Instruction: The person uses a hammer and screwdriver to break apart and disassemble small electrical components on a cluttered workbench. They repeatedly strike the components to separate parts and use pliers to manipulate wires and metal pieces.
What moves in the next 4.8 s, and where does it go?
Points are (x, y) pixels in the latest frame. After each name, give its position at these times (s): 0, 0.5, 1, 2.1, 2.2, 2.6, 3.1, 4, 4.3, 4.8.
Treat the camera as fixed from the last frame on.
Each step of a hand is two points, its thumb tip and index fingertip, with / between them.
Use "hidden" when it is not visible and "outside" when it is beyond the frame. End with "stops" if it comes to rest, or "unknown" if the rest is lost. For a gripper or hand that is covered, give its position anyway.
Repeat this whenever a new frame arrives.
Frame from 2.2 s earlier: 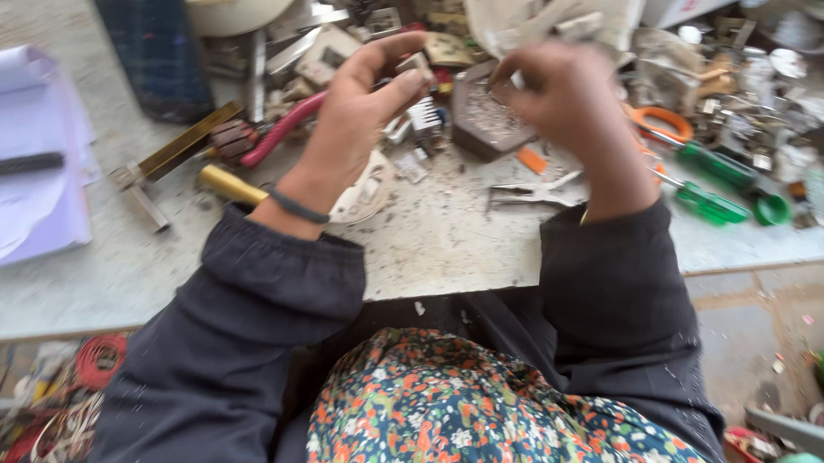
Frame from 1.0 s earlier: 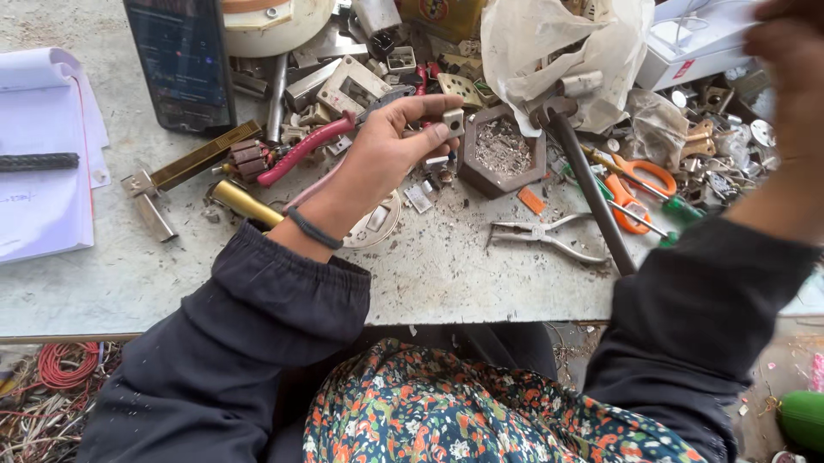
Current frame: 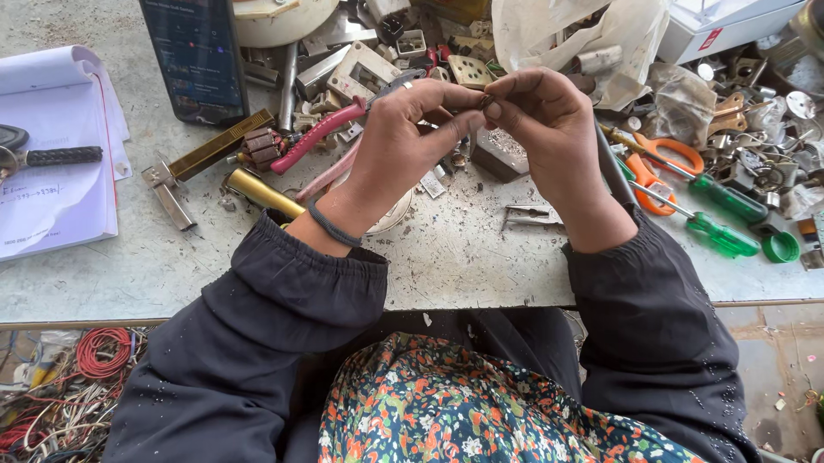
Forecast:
small green-handled screwdriver: (623, 170) (623, 170) (623, 170) (623, 170) (623, 170) (628, 163) (629, 136) (519, 144) (524, 148) (532, 133)
small metal electrical component: (491, 108) (485, 105) (487, 110) (460, 96) (469, 105) (470, 104) (470, 103) (484, 119) (502, 140) (501, 133)
left hand: (480, 120)/(483, 101) (475, 112)/(467, 107) (476, 125)/(472, 112) (460, 106)/(471, 85) (457, 104)/(470, 85) (457, 104)/(471, 88) (462, 115)/(477, 90) (479, 128)/(485, 102) (492, 149)/(502, 131) (490, 145)/(500, 134)
right hand: (496, 108)/(497, 89) (498, 110)/(491, 97) (498, 109)/(496, 101) (627, 119)/(626, 107) (640, 145)/(639, 133) (617, 163)/(612, 152) (650, 149)/(667, 137) (521, 146)/(530, 123) (506, 147)/(513, 134) (514, 138)/(514, 133)

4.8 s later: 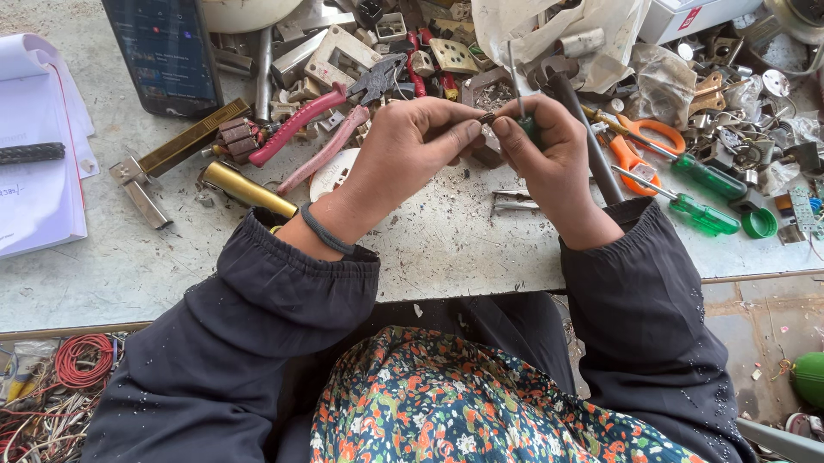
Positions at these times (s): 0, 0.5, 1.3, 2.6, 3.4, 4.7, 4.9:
small green-handled screwdriver: (524, 113) (521, 122) (497, 143) (535, 117) (520, 128) (490, 143) (515, 124)
red-handled combination pliers: (340, 108) (340, 108) (340, 108) (340, 108) (340, 108) (340, 108) (322, 105)
small metal electrical component: (487, 118) (488, 120) (492, 126) (442, 64) (439, 75) hidden hidden
left hand: (476, 131)/(486, 119) (482, 138)/(487, 126) (486, 140)/(495, 112) (421, 66)/(442, 49) (423, 69)/(438, 57) (423, 97)/(417, 58) (362, 107)/(330, 82)
right hand: (500, 124)/(500, 118) (496, 127)/(501, 111) (496, 134)/(503, 120) (491, 138)/(481, 96) (482, 147)/(470, 104) (503, 122)/(511, 109) (529, 101)/(538, 86)

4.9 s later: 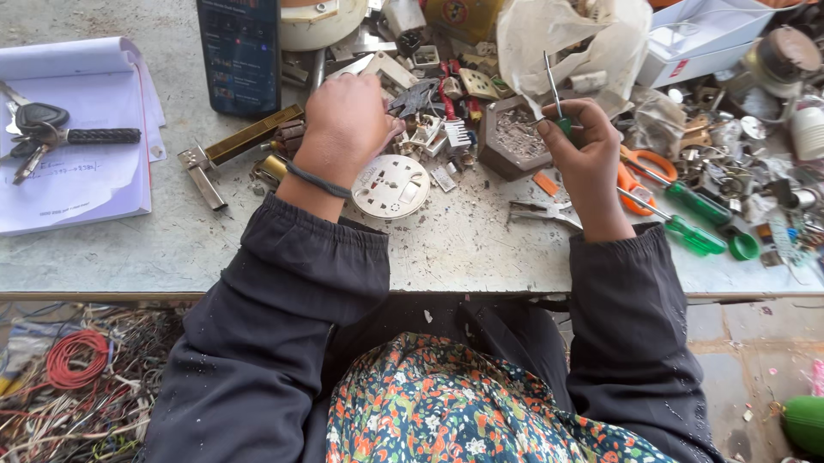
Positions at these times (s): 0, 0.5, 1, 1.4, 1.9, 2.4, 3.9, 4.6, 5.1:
small green-handled screwdriver: (560, 113) (566, 70) (539, 60) (547, 66) (556, 62) (535, 86) (531, 90) (533, 85) (562, 82)
red-handled combination pliers: (389, 111) (405, 89) (487, 90) (519, 100) (504, 105) (462, 53) (444, 50) (446, 52) (451, 79)
small metal electrical component: hidden hidden hidden (529, 71) (531, 65) outside outside (501, 5) (504, 22)
left hand: (398, 124)/(373, 102) (410, 102)/(388, 86) (455, 117)/(438, 99) (465, 126)/(445, 110) (466, 141)/(429, 133) (441, 88)/(419, 63) (398, 82)/(392, 40) (402, 73)/(394, 41) (421, 99)/(415, 67)
right hand: (542, 125)/(549, 113) (553, 80)/(551, 81) (527, 63)/(528, 63) (533, 68)/(530, 71) (543, 64)/(541, 65) (540, 81)/(523, 46) (546, 81)/(514, 56) (524, 93)/(533, 49) (540, 85)/(550, 77)

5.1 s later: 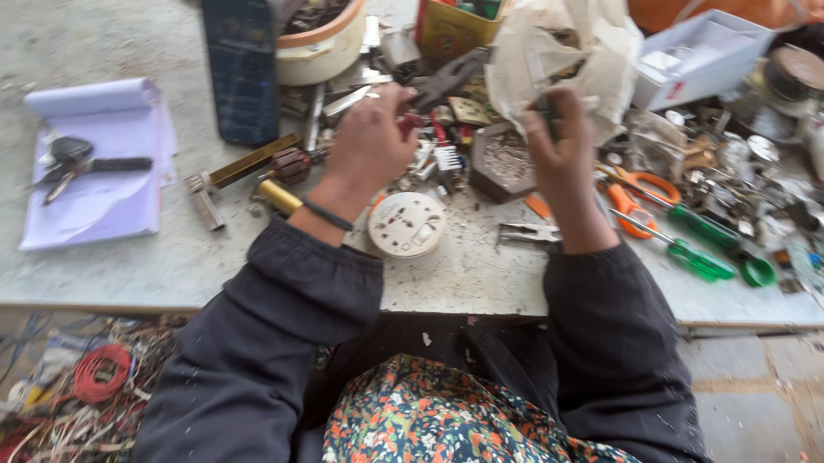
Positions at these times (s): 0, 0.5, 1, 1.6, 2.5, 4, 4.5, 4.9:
small green-handled screwdriver: (546, 105) (551, 105) (555, 103) (558, 104) (542, 108) (507, 119) (505, 119) (511, 115)
red-handled combination pliers: (420, 105) (446, 134) (449, 135) (450, 137) (440, 117) (411, 93) (405, 92) (404, 96)
small metal electrical component: (489, 51) (525, 110) (528, 107) (533, 108) (526, 57) (491, 37) (487, 45) (486, 51)
left hand: (413, 123)/(407, 94) (435, 151)/(432, 118) (440, 152)/(433, 120) (445, 149)/(436, 118) (437, 132)/(426, 113) (407, 113)/(394, 86) (395, 101)/(387, 77) (389, 103)/(391, 80)
right hand: (524, 109)/(534, 101) (527, 107)/(533, 101) (535, 105)/(539, 98) (541, 105)/(542, 100) (536, 110)/(527, 83) (510, 122)/(488, 101) (509, 122)/(487, 104) (503, 126)/(507, 95)

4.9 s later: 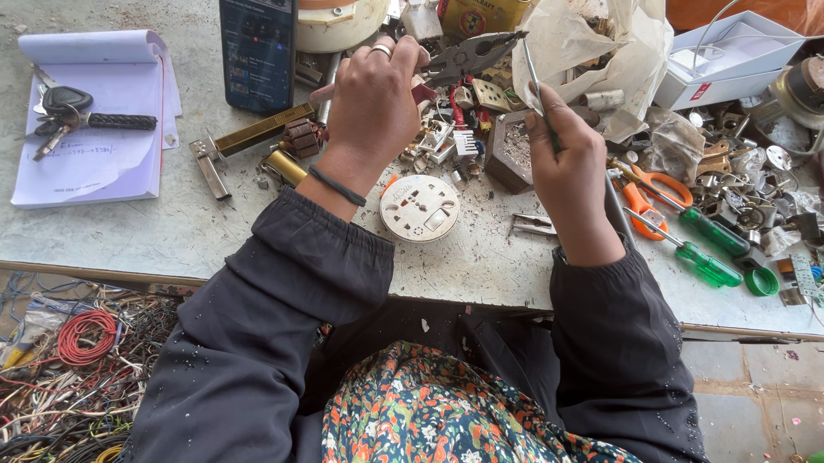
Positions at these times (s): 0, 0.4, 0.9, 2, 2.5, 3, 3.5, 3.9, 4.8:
small green-handled screwdriver: (542, 105) (557, 104) (565, 110) (546, 124) (541, 117) (546, 116) (543, 114) (540, 115) hidden
red-handled combination pliers: (429, 75) (432, 85) (446, 92) (443, 149) (445, 149) (442, 149) (445, 148) (444, 146) (460, 140)
small metal electrical component: (523, 33) (524, 48) (535, 46) (545, 132) (546, 127) (553, 122) (545, 126) stops
left hand: (411, 81)/(417, 56) (419, 91)/(417, 73) (437, 106)/(432, 78) (434, 163)/(432, 131) (437, 166)/(442, 126) (442, 167)/(444, 129) (449, 167)/(450, 124) (456, 165)/(451, 118) (475, 162)/(475, 94)
right hand: (532, 115)/(539, 83) (551, 110)/(553, 99) (552, 116)/(557, 111) (529, 141)/(537, 115) (552, 130)/(552, 116) (560, 125)/(559, 112) (550, 131)/(549, 119) (546, 134)/(550, 121) (556, 131)/(563, 117)

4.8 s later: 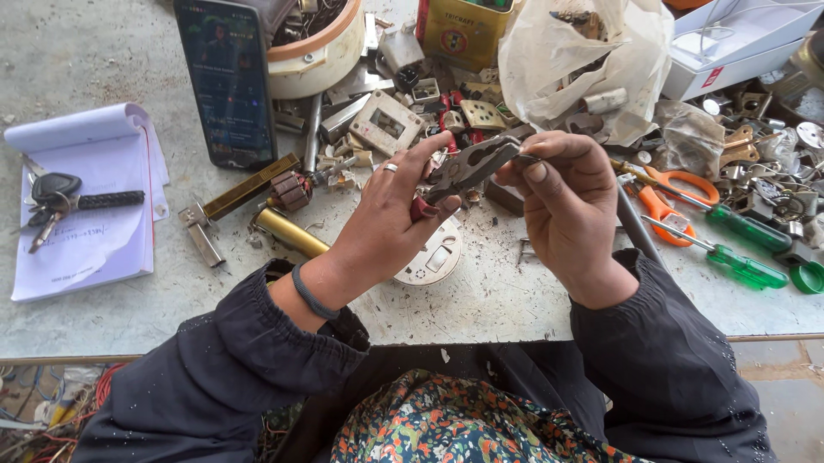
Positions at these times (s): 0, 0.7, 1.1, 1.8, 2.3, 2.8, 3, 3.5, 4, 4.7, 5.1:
small green-handled screwdriver: hidden hidden hidden (549, 170) (563, 164) (601, 107) (625, 133) (587, 134) (625, 117) hidden hidden
red-handled combination pliers: (438, 185) (433, 194) (436, 191) (400, 149) (329, 112) (430, 173) (444, 168) (451, 159) (443, 160) (421, 120) (411, 126)
left hand: (457, 205)/(447, 136) (460, 213)/(430, 121) (459, 212)/(448, 139) (419, 168)/(407, 169) (360, 109)/(356, 113) (444, 184)/(411, 180) (439, 187)/(409, 187) (421, 179)/(421, 173) (423, 175)/(402, 175) (426, 141)/(413, 135) (415, 142)/(399, 132)
right hand: (537, 167)/(543, 152) (540, 164)/(543, 154) (538, 170)/(543, 159) (563, 143)/(562, 132) (585, 192)/(586, 159) (676, 95)/(675, 85) (674, 95)/(674, 87) (628, 101)/(656, 92) (688, 80)/(711, 65) (608, 234)/(593, 217) (593, 231)/(578, 221)

